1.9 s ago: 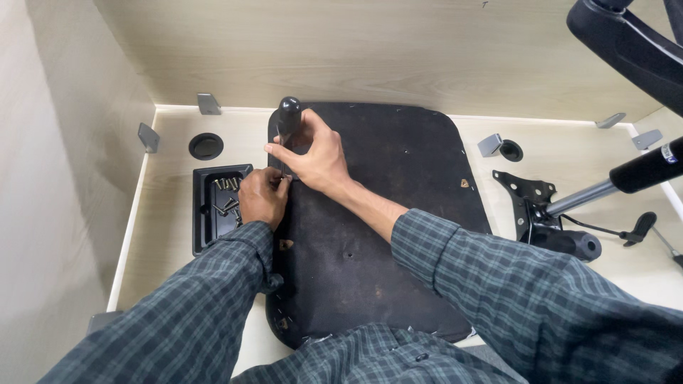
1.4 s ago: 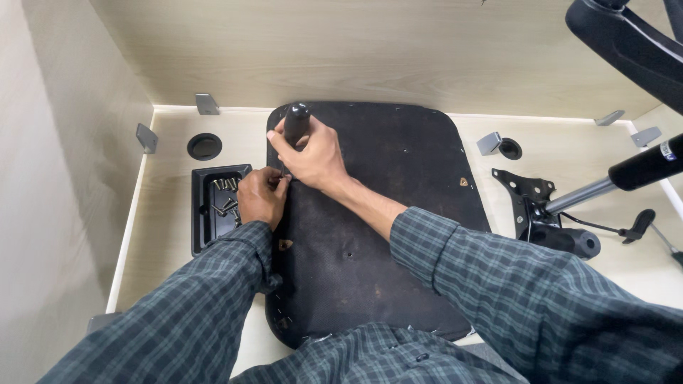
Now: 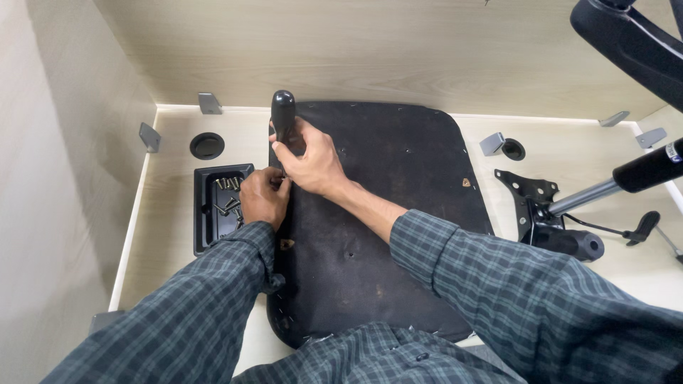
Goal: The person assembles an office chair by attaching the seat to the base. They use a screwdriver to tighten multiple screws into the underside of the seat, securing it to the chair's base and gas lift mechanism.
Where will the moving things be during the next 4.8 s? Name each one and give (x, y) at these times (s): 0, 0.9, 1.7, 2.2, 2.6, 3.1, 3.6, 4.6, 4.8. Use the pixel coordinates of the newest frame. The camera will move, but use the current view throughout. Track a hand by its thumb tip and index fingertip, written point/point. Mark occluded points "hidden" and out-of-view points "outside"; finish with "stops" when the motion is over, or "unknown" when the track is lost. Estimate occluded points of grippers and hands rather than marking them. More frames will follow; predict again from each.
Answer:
right hand: (272, 146)/(273, 129) (273, 147)/(274, 136) (266, 150)/(271, 140) (274, 149)/(276, 137) (274, 148)/(276, 139) (279, 140)/(282, 132) (273, 142)/(282, 131) (269, 152)/(281, 144) (269, 150)/(282, 134)

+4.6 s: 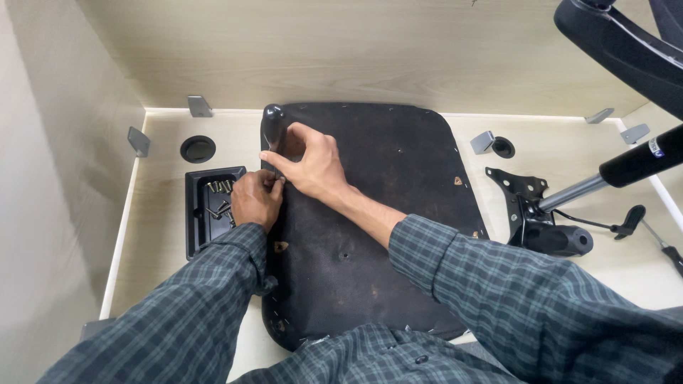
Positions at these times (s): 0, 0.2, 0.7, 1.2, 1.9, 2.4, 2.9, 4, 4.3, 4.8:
right hand: (266, 154)/(277, 145) (266, 152)/(279, 136) (266, 151)/(277, 135) (265, 149)/(284, 140) (265, 145)/(281, 133) (260, 151)/(271, 137) (263, 147)/(264, 133) (264, 154)/(270, 143) stops

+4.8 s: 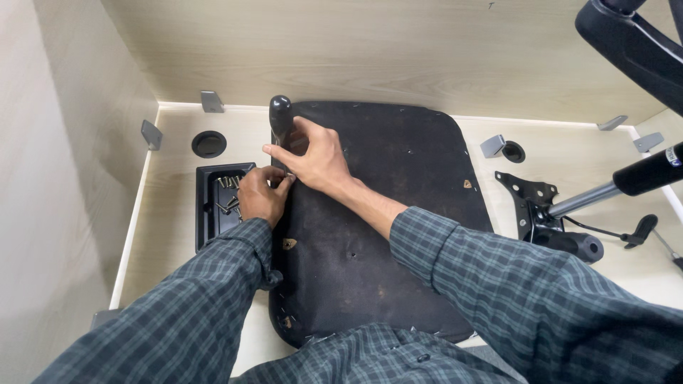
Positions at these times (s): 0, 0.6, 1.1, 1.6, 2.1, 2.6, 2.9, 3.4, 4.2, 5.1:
black-handled screwdriver: (283, 132) (292, 135) (290, 137) (285, 134) (284, 129) (276, 128) (286, 134) (292, 141) (290, 129) (298, 132)
right hand: (269, 148)/(282, 137) (277, 149)/(278, 136) (271, 151)/(285, 137) (272, 147)/(282, 135) (276, 146)/(285, 132) (276, 149)/(281, 127) (274, 151)/(279, 134) (267, 151)/(286, 144) (273, 144)/(278, 124) (284, 144)/(287, 118)

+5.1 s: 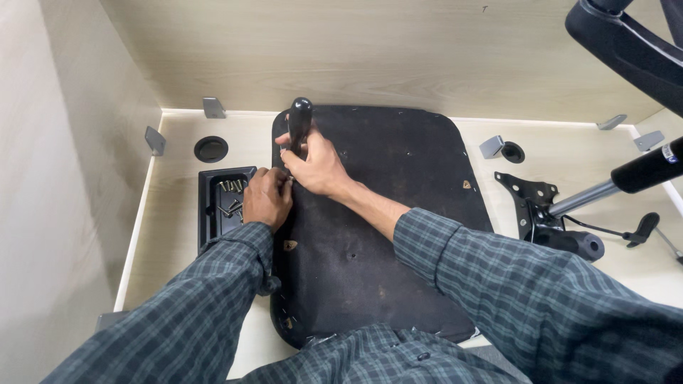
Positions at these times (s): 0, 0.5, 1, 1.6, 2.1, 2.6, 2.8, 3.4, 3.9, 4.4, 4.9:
black-handled screwdriver: (297, 135) (292, 137) (292, 134) (287, 132) (280, 134) (289, 133) (282, 136) (286, 133) stops
right hand: (283, 147)/(286, 122) (277, 148)/(278, 131) (276, 146)/(281, 128) (281, 147)/(285, 130) (276, 149)/(282, 133) (282, 147)/(282, 134) (276, 150)/(285, 140) (280, 149)/(280, 130) stops

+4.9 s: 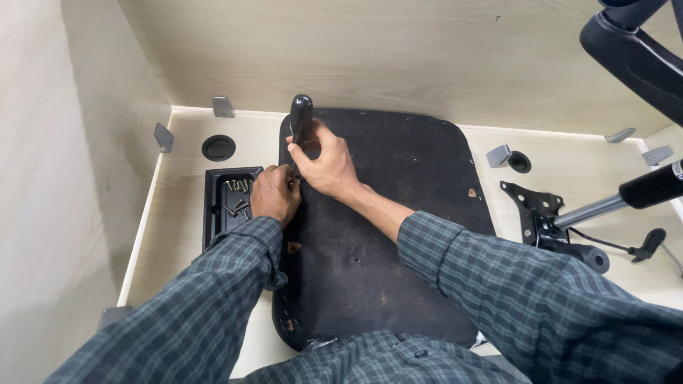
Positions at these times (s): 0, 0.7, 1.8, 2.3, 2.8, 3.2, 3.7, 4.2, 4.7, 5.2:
black-handled screwdriver: (299, 133) (296, 138) (346, 170) (339, 190) (337, 191) (333, 196) (328, 212) (341, 205) stops
left hand: (297, 180)/(292, 177) (295, 178)/(292, 177) (247, 197)/(245, 183) (229, 202)/(227, 185) (247, 210)/(248, 198) (268, 199)/(266, 193) (288, 216)/(292, 208) (288, 218)/(290, 212) (229, 218)/(227, 207) (240, 214)/(232, 203)
right hand: (292, 145)/(295, 133) (283, 151)/(284, 133) (326, 170)/(329, 168) (323, 196)/(324, 194) (320, 195)/(320, 193) (313, 201)/(313, 200) (306, 221)/(305, 218) (315, 208)/(317, 201) stops

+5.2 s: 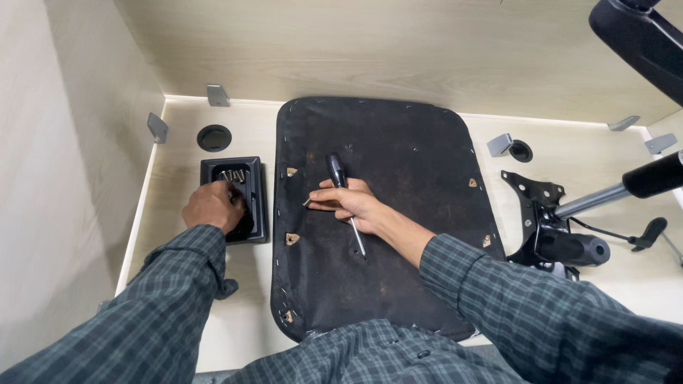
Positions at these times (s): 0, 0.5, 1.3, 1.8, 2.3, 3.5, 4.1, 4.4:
black-handled screwdriver: (343, 193) (349, 190) (359, 189) (357, 192) (355, 192) (352, 191) (339, 196) (324, 207)
small metal screw: (306, 202) (312, 193) (323, 177) (323, 177) (326, 183) (321, 191) (304, 210) (295, 230)
small metal screw: hidden (240, 173) (318, 172) (312, 176) (322, 176) hidden hidden hidden
left hand: (239, 203)/(231, 191) (245, 179)/(234, 179) (313, 174)/(315, 168) (306, 173)/(314, 168) (321, 175)/(322, 170) (320, 182)/(316, 176) (286, 201)/(286, 199) (285, 229)/(286, 229)
right hand: (317, 194)/(320, 185) (327, 190)/(330, 179) (333, 177)/(348, 177) (333, 175)/(345, 179) (332, 181)/(340, 177) (329, 188)/(339, 184) (311, 217)/(326, 195) (304, 232)/(317, 210)

